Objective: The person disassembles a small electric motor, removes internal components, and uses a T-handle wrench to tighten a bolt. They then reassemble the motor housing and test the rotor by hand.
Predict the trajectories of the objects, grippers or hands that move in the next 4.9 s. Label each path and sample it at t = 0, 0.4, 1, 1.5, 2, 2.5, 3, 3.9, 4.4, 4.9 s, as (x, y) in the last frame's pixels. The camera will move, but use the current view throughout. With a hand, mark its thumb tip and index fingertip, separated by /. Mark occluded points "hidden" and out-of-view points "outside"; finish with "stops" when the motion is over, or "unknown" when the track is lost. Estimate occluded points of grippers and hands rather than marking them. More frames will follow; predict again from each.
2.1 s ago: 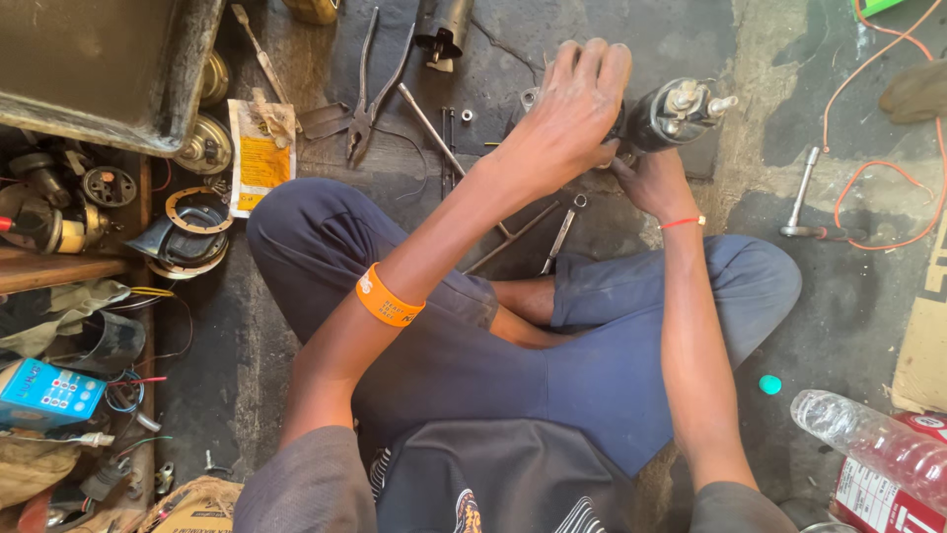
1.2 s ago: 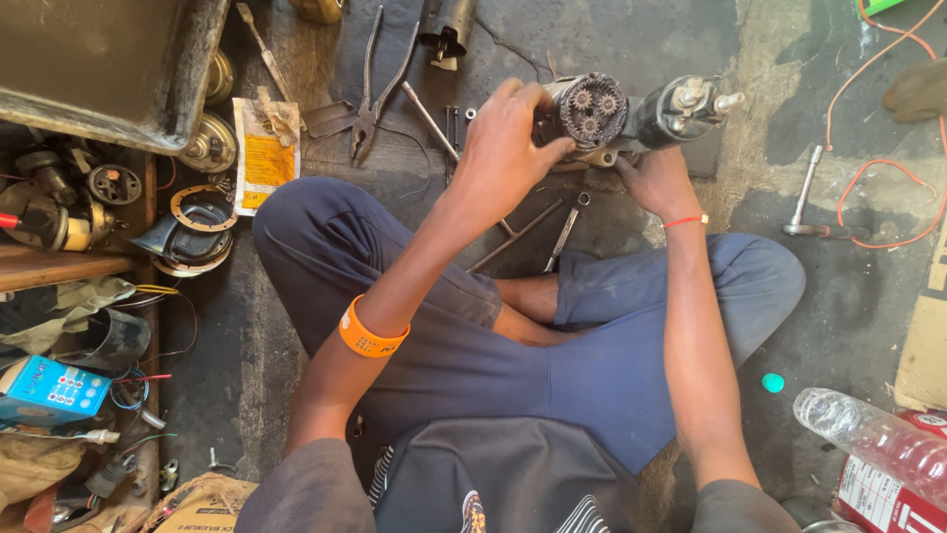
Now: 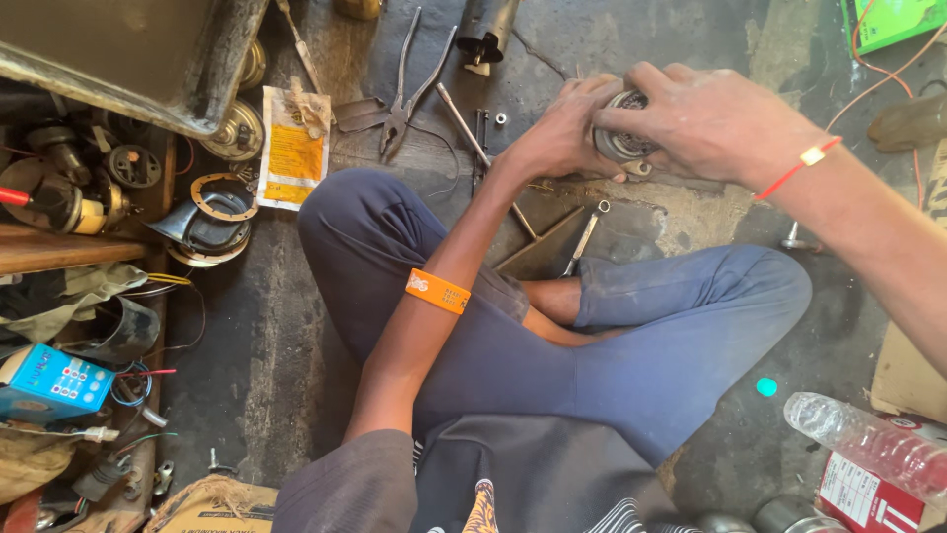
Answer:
left hand: (614, 183)/(626, 80) (615, 185)/(627, 84) (616, 181)/(632, 92) (617, 175)/(633, 107) (613, 174)/(630, 103) (618, 132)/(604, 103) (621, 113)/(608, 109) (597, 86)/(593, 79) (596, 90)/(592, 81) (576, 94)/(576, 83)
right hand: (653, 168)/(607, 118) (653, 174)/(607, 123) (662, 174)/(608, 108) (655, 180)/(594, 116) (647, 180)/(599, 116) (661, 163)/(638, 77) (656, 159)/(644, 79) (672, 100)/(662, 79) (668, 81)/(653, 78) unknown

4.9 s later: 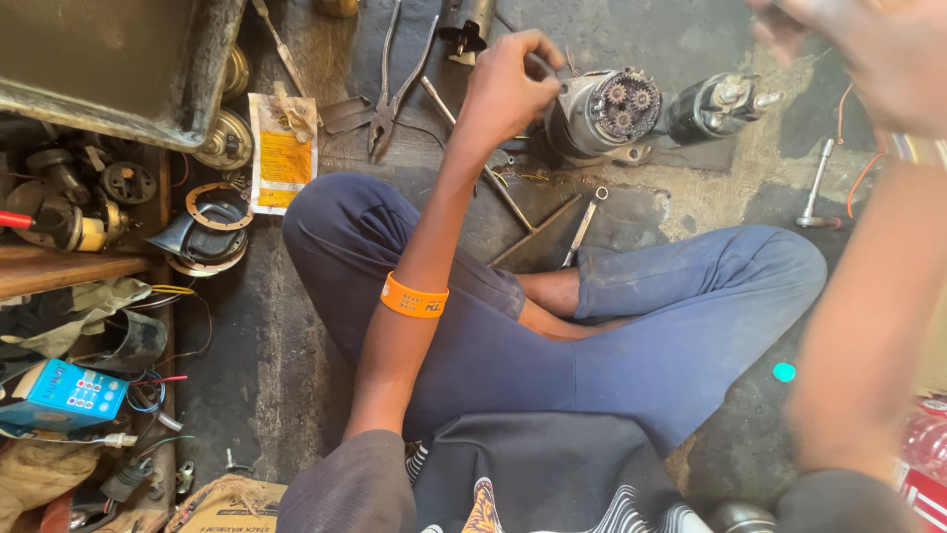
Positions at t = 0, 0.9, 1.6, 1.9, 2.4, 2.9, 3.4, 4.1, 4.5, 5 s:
starter motor with exposed gears: (607, 114) (607, 114) (607, 114) (607, 114) (619, 110) (619, 105) (624, 102) (595, 109) stops
left hand: (552, 82)/(552, 69) (534, 172)/(528, 169) (515, 162)/(514, 148) (519, 129)/(512, 113) (624, 141)/(642, 49) (608, 136)/(635, 56) (619, 137)/(644, 51) (628, 149)/(643, 44) (216, 267)/(153, 251) outside

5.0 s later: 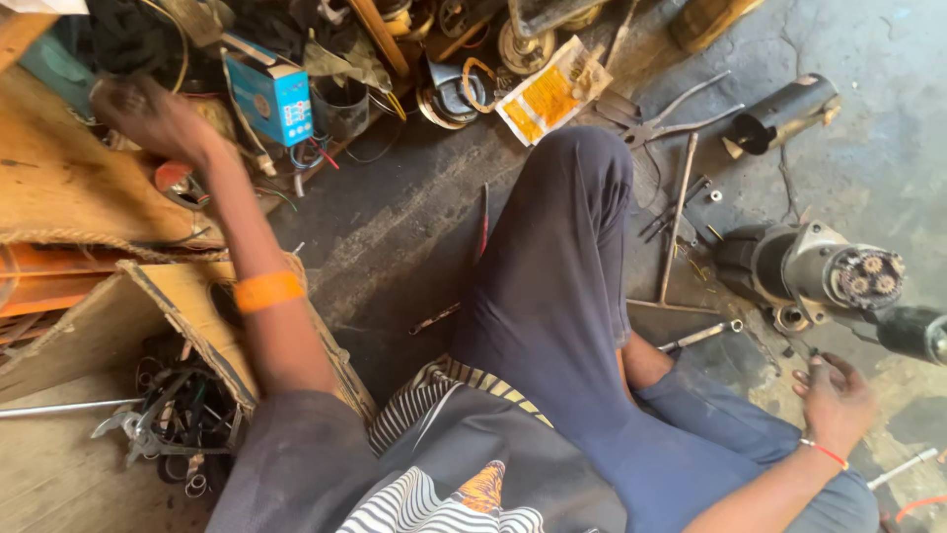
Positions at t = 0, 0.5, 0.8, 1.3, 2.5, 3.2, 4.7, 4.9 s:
starter motor with exposed gears: (817, 269) (817, 269) (817, 269) (817, 269) (817, 269) (855, 303) (860, 312) (864, 311)
dark blue rag: (52, 67) (312, 147) (623, 244) (677, 322) (669, 326) stops
left hand: (139, 81)/(119, 80) (195, 48)/(145, 44) (606, 306)/(585, 270) (805, 423)/(857, 429) (798, 317)/(869, 282) (853, 296)/outside (906, 283)/outside (908, 281)/outside
right hand: (818, 359)/(822, 356) (878, 393)/(890, 385) (906, 464)/(933, 455) (769, 426)/(765, 402) outside outside outside outside

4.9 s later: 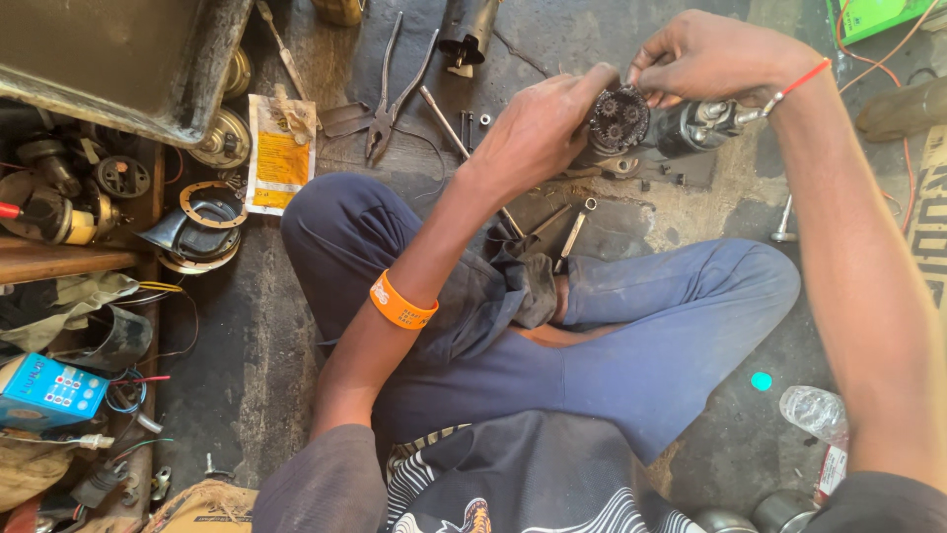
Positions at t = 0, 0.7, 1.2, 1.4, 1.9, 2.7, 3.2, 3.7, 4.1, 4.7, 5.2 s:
starter motor with exposed gears: (614, 126) (615, 132) (618, 130) (616, 127) (616, 125) (587, 123) (620, 163) (619, 163) (615, 162) (609, 157) (609, 150)
left hand: (581, 121)/(606, 76) (574, 129)/(609, 97) (575, 136)/(609, 99) (576, 128)/(602, 95) (599, 122)/(596, 85) (650, 135)/(659, 78) (652, 157)/(654, 114) (654, 176)/(646, 126) (663, 182)/(658, 121) (668, 178)/(641, 69) (617, 134)/(650, 96)
right hand: (640, 86)/(638, 96) (654, 89)/(644, 90) (661, 98)/(650, 87) (660, 86)/(646, 81) (662, 74)/(648, 74) (725, 175)/(723, 153) (660, 200)/(648, 178) (648, 201)/(633, 185) (640, 202)/(626, 189) (636, 203)/(621, 190) (759, 193)/(766, 170)

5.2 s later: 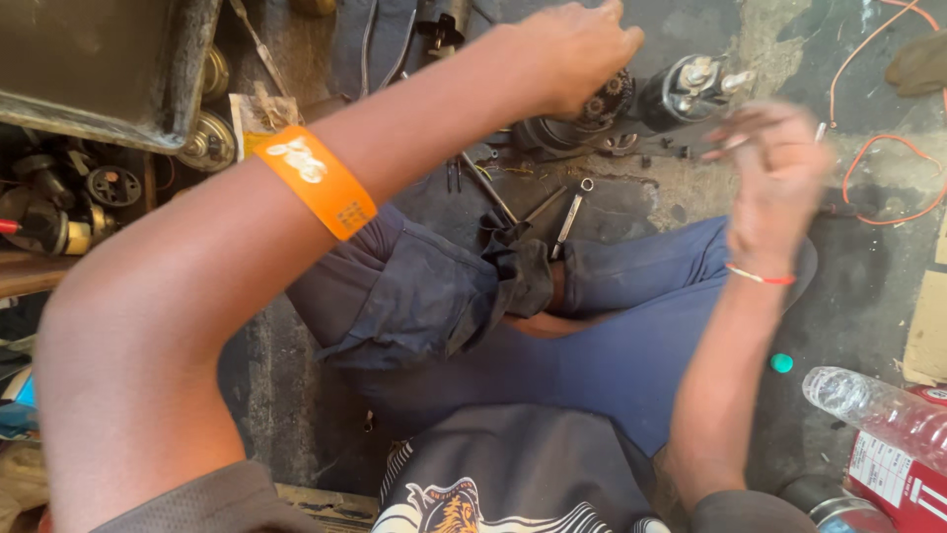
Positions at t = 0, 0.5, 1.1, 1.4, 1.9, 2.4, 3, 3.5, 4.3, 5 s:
starter motor with exposed gears: (586, 116) (588, 122) (579, 97) stops
dark blue rag: (436, 296) (436, 296) (436, 296) (436, 296) (436, 296) (436, 296) (436, 296) (436, 296) (425, 293) (713, 337)
yellow and white grease packet: (263, 118) (263, 118) (263, 118) (263, 118) (263, 118) (263, 118) (233, 267) (237, 289) (253, 276) (253, 276)
small open-end spanner: (271, 108) (271, 108) (271, 108) (271, 108) (271, 108) (268, 153) (265, 198) (262, 205) (274, 195) (274, 195)
T-handle wrench: (487, 185) (487, 185) (487, 185) (487, 185) (468, 148) (482, 95) (477, 102) stops
left hand: (577, 91)/(608, 48) (605, 92)/(632, 71) (490, 110)/(519, 53) (419, 97)/(399, 56) (442, 96)/(430, 78) (259, 94)/(221, 72) (282, 285)/(217, 273) (269, 302)/(217, 290) (350, 294)/(303, 239) (656, 394)/(673, 360)
right hand: (722, 137)/(726, 111) (617, 164)/(621, 127) (560, 198)/(552, 174) (501, 205)/(518, 184) (488, 191)/(503, 172) (481, 180)/(493, 173) (476, 193)/(481, 175) (477, 200)/(481, 180) (468, 306)/(456, 285) (706, 337)/(709, 318)

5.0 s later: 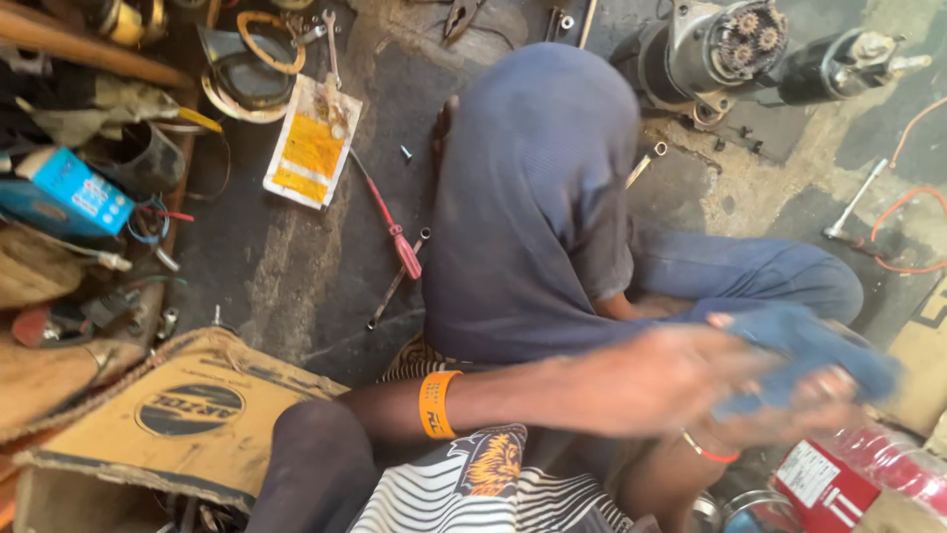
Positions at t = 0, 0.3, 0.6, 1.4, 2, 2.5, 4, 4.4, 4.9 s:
starter motor with exposed gears: (713, 55) (713, 55) (713, 55) (713, 55) (737, 76) (732, 73) (745, 77) stops
dark blue rag: (799, 355) (685, 281) (600, 180) stops
red-handled screwdriver: (391, 222) (391, 222) (430, 203) (594, 126) (819, 210) (848, 169) (714, 170) (754, 194) (776, 192)
left hand: (735, 392)/(769, 365) (649, 299)/(648, 280) (348, 166)/(339, 155) (588, 72)/(612, 17) (747, 106)/outside (751, 113)/outside (770, 107)/outside (736, 98)/outside (734, 93)/outside
right hand: (790, 353)/(784, 337) (708, 261)/(708, 263) (602, 194)/(617, 159) (601, 241)/(636, 173) (821, 264)/(855, 237) (873, 223)/(885, 187) (684, 194)/(717, 162) (729, 237)/(761, 201) (759, 234)/(792, 190)

